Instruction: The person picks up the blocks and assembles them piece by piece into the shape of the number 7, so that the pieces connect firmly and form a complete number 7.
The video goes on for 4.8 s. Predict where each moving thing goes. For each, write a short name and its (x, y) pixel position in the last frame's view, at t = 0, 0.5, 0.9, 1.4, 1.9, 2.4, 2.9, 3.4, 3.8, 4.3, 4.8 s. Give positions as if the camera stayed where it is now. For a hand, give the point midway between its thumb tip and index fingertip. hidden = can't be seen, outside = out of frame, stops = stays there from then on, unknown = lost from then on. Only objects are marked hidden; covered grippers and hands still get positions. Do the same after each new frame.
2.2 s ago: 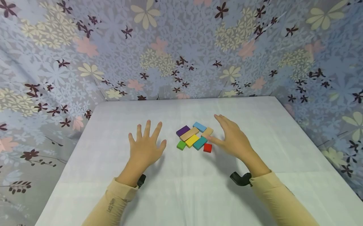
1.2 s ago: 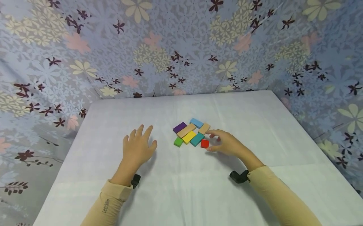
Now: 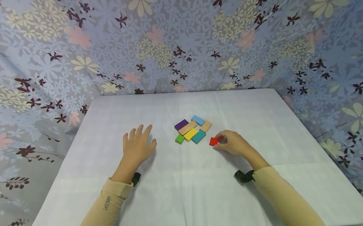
red square block: (214, 142) (216, 145) (215, 149) (213, 154) stops
right hand: (218, 143) (221, 147) (220, 150) (218, 155) (218, 154) (213, 138) (210, 128) (211, 125) (209, 125) (210, 125) (214, 126)

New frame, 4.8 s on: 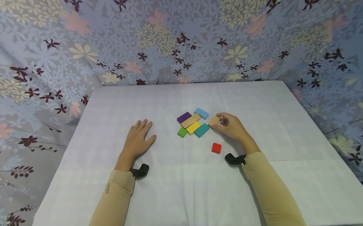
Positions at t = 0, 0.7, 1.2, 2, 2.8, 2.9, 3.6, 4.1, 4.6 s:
short natural wood block: (214, 121) (218, 124) (219, 129) (218, 137) stops
right hand: (218, 120) (222, 124) (222, 129) (222, 137) (217, 119) (216, 117) (211, 115) stops

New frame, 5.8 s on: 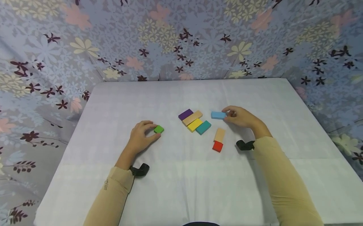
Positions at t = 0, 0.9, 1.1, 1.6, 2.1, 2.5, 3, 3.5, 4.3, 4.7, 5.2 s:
light blue block: (218, 116) (222, 117) (223, 118) (225, 121) (226, 123) (226, 123) (227, 126) stops
teal block: (204, 127) (204, 127) (204, 127) (204, 127) (204, 127) (204, 127) (204, 127) (203, 128) (210, 121) (214, 115) (219, 112)
right hand: (227, 115) (226, 114) (227, 114) (228, 116) (228, 119) (227, 117) (214, 119) (210, 122) (214, 118) (218, 112) (224, 108)

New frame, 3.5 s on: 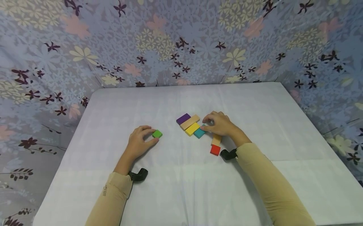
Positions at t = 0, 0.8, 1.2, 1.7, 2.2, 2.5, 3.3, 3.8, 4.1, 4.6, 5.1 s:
teal block: (200, 132) (207, 124) (211, 119) (216, 116) (221, 114) (223, 115) (225, 116) stops
right hand: (207, 125) (211, 121) (214, 116) (220, 112) (225, 110) (227, 111) (228, 112) (217, 113) (203, 119) (202, 120) (206, 119)

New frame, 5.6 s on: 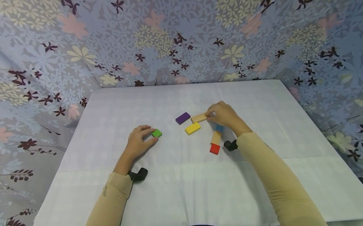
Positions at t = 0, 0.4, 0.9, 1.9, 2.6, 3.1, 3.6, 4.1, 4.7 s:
long natural wood block: (201, 117) (203, 117) (205, 116) (211, 110) stops
yellow block: (193, 128) (193, 128) (193, 128) (193, 128) (193, 128) (193, 128) (193, 128) (196, 125) (194, 117)
right hand: (210, 118) (212, 116) (215, 114) (220, 110) (221, 110) (212, 114) (200, 126) (203, 124) (201, 117)

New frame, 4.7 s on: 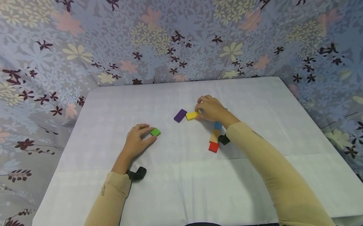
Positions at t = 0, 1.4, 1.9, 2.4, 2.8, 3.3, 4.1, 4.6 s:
green square block: (155, 132) (156, 132) (156, 132) (155, 132) (155, 132) (155, 132) (160, 137) (196, 163)
yellow block: (192, 116) (191, 105) hidden hidden hidden (191, 104) stops
purple block: (180, 116) (180, 116) (179, 114) (178, 107) (178, 104) stops
left hand: (160, 133) (160, 132) (160, 132) (160, 132) (160, 132) (160, 132) (165, 139) (199, 166)
right hand: (200, 115) (196, 105) (184, 112) (187, 108) (188, 106) (189, 104) (222, 101) (229, 102)

